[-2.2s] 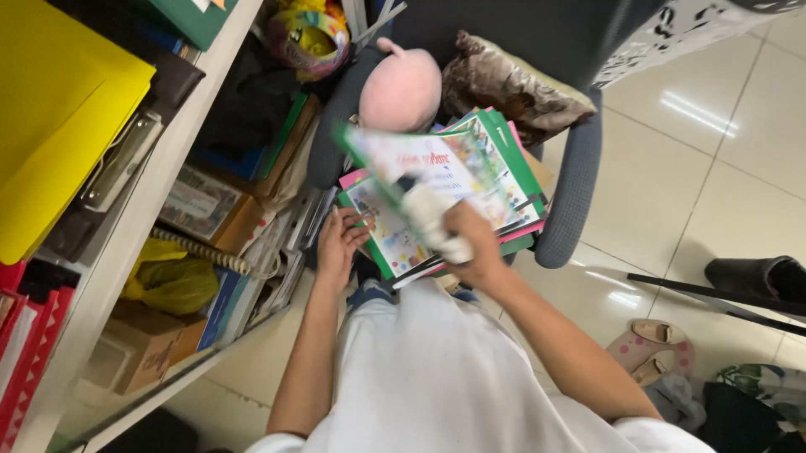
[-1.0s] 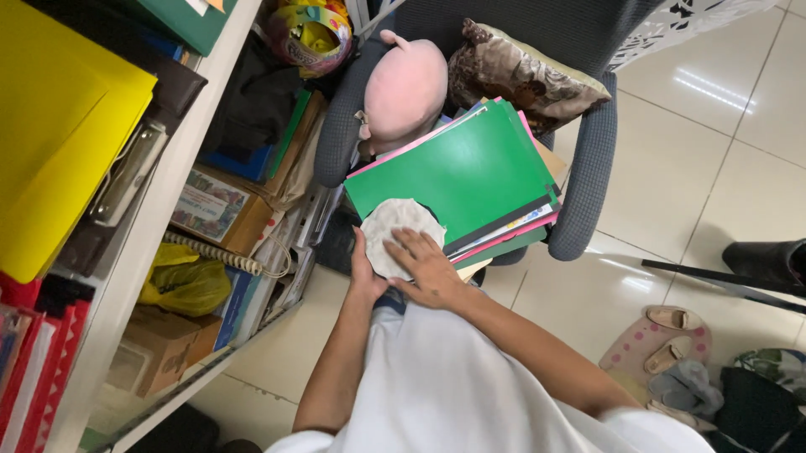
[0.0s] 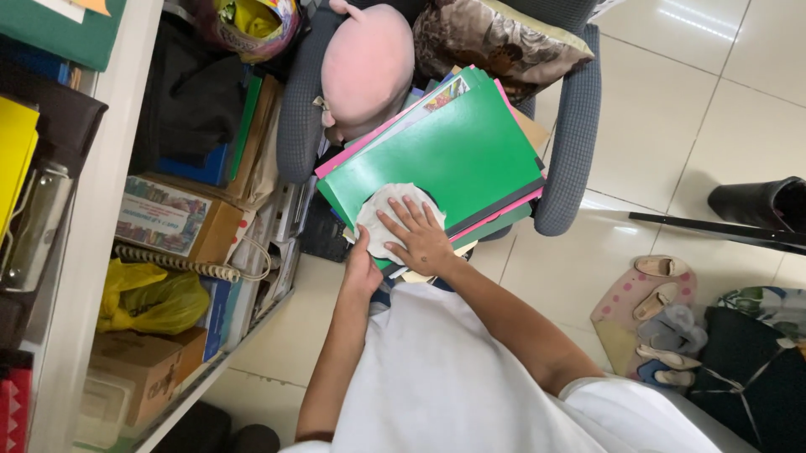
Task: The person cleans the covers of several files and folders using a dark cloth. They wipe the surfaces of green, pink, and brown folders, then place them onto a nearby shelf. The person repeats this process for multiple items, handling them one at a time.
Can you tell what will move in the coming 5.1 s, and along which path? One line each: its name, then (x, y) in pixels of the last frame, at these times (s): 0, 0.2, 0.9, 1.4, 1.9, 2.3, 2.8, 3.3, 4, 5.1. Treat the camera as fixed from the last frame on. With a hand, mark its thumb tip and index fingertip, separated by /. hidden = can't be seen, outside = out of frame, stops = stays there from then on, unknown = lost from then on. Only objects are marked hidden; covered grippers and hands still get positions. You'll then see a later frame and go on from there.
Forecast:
round navy and white cloth: (397, 220) (407, 216) (495, 136) (392, 182) (425, 240) (622, 155) (461, 257) (242, 152) (52, 118) (29, 119)
green judge's sheet folder: (431, 167) (433, 167) (433, 173) (450, 160) (437, 210) (475, 152) (224, 202) outside outside outside
left hand: (360, 226)/(377, 218) (368, 224)/(384, 215) (389, 226)/(395, 220) (401, 217)/(394, 213) (322, 236)/(359, 217) (376, 253)/(384, 232) (257, 322)/(267, 295) (91, 432)/outside (57, 224)/outside outside
right hand: (387, 247)/(380, 213) (397, 243)/(389, 210) (480, 162)/(486, 122) (389, 206)/(375, 172) (442, 259)/(434, 247) (566, 171)/(570, 109) (443, 235)/(436, 195) (172, 125)/(163, 87) outside (59, 114)/outside

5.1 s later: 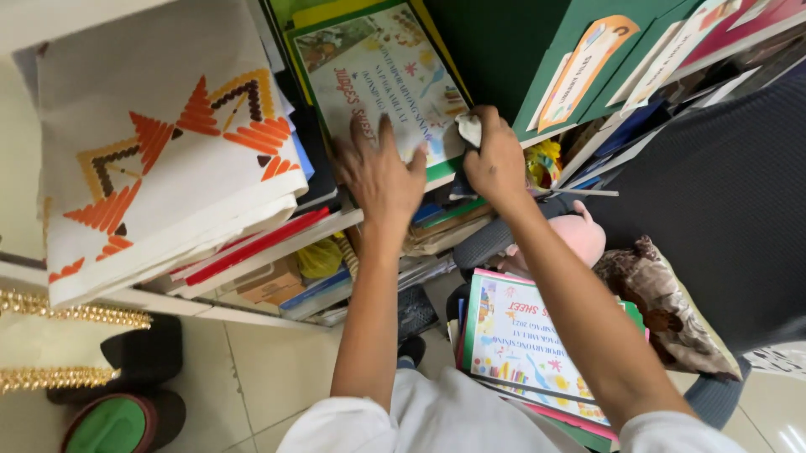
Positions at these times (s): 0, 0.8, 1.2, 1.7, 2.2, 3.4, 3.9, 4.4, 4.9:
round navy and white cloth: (469, 141) (539, 379) (608, 438) (659, 420) (523, 377) (502, 356) (488, 320) (626, 335) outside
green judge's sheet folder: (380, 94) (381, 154) stops
green judge's sheet folder: (544, 346) (544, 346) (547, 303) (563, 349) (577, 340) (550, 334) (539, 345) (529, 348) (601, 385)
left hand: (423, 147)/(383, 116) (512, 264)/(518, 253) (471, 329)/(454, 309) (488, 351)/(484, 342) (507, 346)/(503, 331) (485, 330)/(496, 334) (462, 350)/(463, 339) (463, 353)/(465, 342) (524, 334)/(541, 341)
right hand: (480, 150)/(476, 113) (553, 369)/(538, 365) (634, 440)/(643, 428) (656, 412)/(672, 409) (506, 398)/(514, 367) (476, 378)/(486, 352) (473, 350)/(472, 318) (604, 350)/(618, 333) outside

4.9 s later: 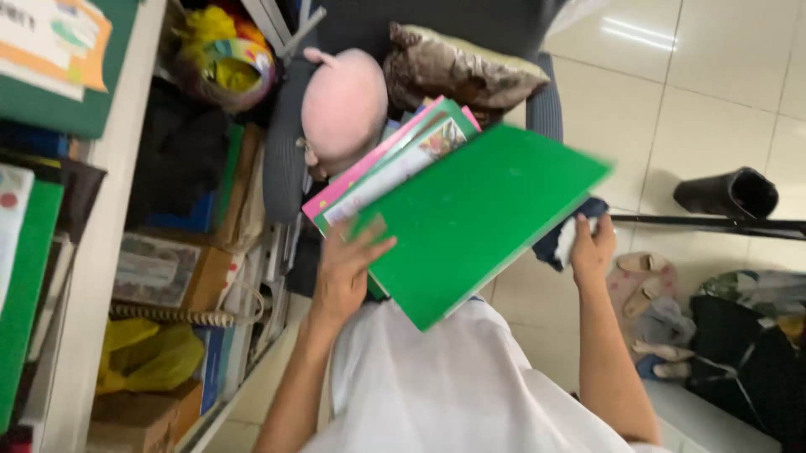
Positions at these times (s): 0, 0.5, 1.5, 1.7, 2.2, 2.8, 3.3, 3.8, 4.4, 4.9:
round navy and white cloth: (569, 234) (527, 259) (537, 170) (523, 192) (497, 174) (461, 167) (545, 261) (531, 201) (337, 191) outside
green judge's sheet folder: (469, 214) (465, 201) (444, 207) (447, 201) (456, 202) (462, 194) (429, 176) (425, 116) (193, 165) (198, 125)
left hand: (372, 249)/(392, 237) (391, 237)/(388, 226) (384, 248)/(391, 238) (385, 243)/(392, 235) (386, 243)/(393, 236) (387, 240)/(393, 232) (363, 255)/(373, 237) (391, 315)/(380, 286) (318, 401)/(289, 369) (268, 254)/(230, 221)
right hand: (581, 216)/(586, 213) (546, 260)/(544, 254) (519, 147)/(525, 130) (498, 183)/(509, 160) (465, 174)/(472, 142) (435, 188)/(424, 157) (567, 232)/(562, 224) (504, 192)/(498, 150) (299, 209)/(274, 184) outside/(226, 438)

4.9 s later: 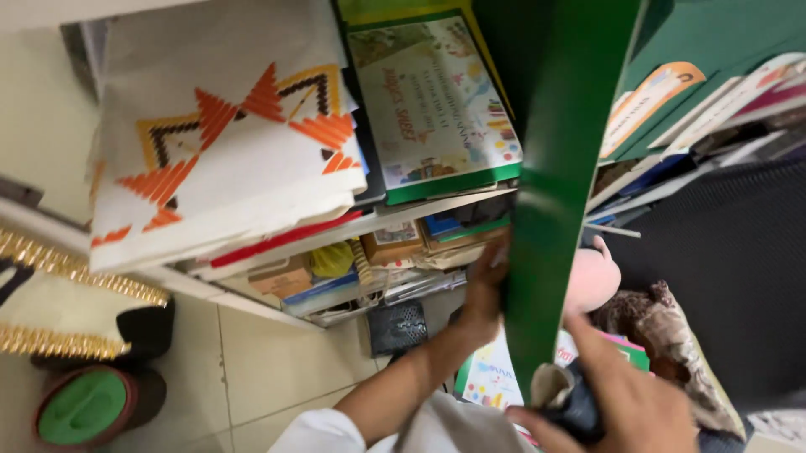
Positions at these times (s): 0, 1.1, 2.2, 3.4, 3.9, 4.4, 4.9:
round navy and white cloth: (567, 400) (594, 215) (547, 432) (511, 361) (634, 384) (501, 314) (627, 406)
green judge's sheet folder: (560, 189) (459, 114) (449, 133) stops
green judge's sheet folder: (504, 371) (504, 371) (543, 348) (549, 356) (532, 359) (548, 364) (547, 353)
left hand: (510, 264)/(512, 230) (528, 186)/(565, 187) (474, 334)/(473, 310) (474, 337)/(480, 338) (472, 343)/(474, 343) (469, 346)/(472, 351) (470, 324)/(476, 321)
right hand: (521, 415)/(572, 308) (528, 212)/(524, 183) (578, 422)/(569, 420) (486, 385)/(498, 353) (628, 388)/(654, 379) (485, 338)/(491, 308) (628, 416)/(637, 406)

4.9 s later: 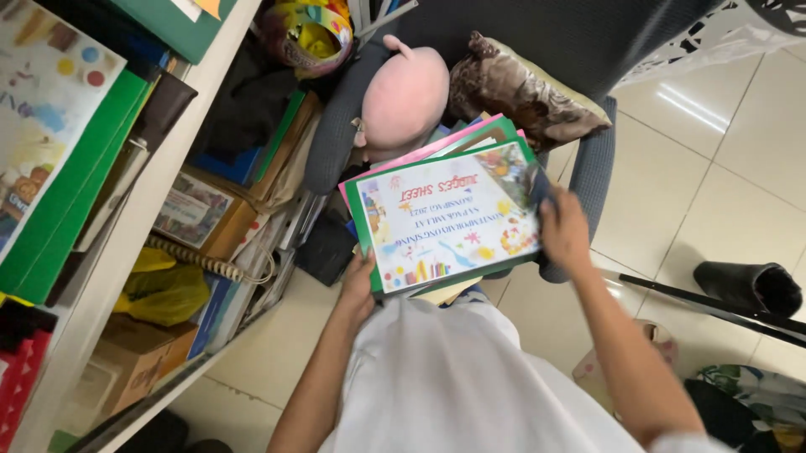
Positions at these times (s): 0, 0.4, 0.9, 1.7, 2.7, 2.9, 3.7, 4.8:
round navy and white cloth: (542, 195) (496, 254) (525, 263) (419, 253) (475, 178) (398, 235) (548, 223) hidden
green judge's sheet folder: (448, 216) (458, 198) (498, 175) (448, 200) (456, 204) (454, 196) (450, 203) (469, 125)
left hand: (373, 251)/(378, 239) (402, 191)/(416, 178) (418, 235)/(425, 225) (365, 235)/(392, 235) (369, 232)/(396, 231) (360, 233)/(387, 227) (397, 251)/(399, 254) (357, 301)/(369, 301)
right hand: (546, 205)/(549, 188) (496, 290)/(502, 251) (516, 243)/(530, 228) (398, 281)/(396, 240) (471, 183)/(470, 166) (385, 265)/(376, 235) (562, 213)/(568, 209) (533, 220)/(535, 184)

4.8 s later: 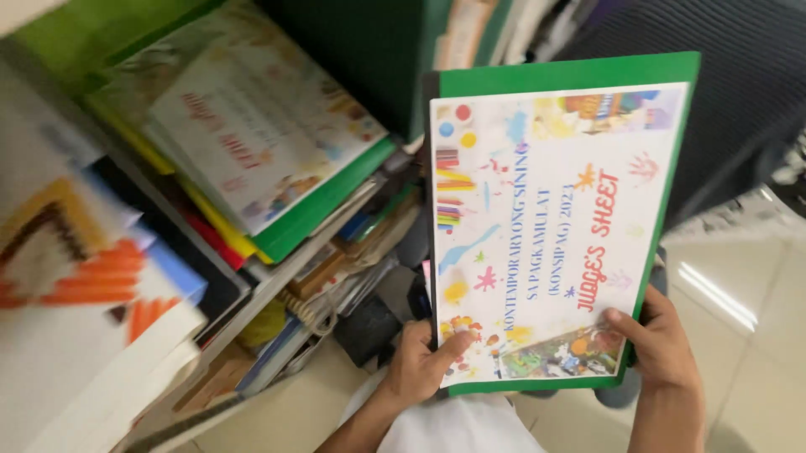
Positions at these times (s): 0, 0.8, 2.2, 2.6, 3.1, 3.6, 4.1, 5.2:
round navy and white cloth: hidden (481, 228) (467, 322) (593, 364) (457, 322) (588, 325) (596, 334) (596, 340)
green judge's sheet folder: (554, 226) (320, 155) (248, 174) stops
white paper sheets: (575, 315) (575, 315) (575, 315) (504, 301) (501, 291) (500, 296) (499, 302) (479, 306)
left hand: (470, 338)/(471, 344) (296, 310)/(307, 277) (433, 314)/(435, 295) (434, 338)/(419, 322) (430, 330)/(416, 320) (436, 323)/(428, 318) (434, 325)/(427, 313) (419, 330)/(403, 318)
right hand: (609, 314)/(609, 285) (438, 182)/(425, 164) (469, 310)/(475, 285) (597, 355)/(622, 350) (461, 351)/(463, 312) (593, 343)/(605, 337) (570, 352)/(591, 337) (515, 333)/(538, 321)

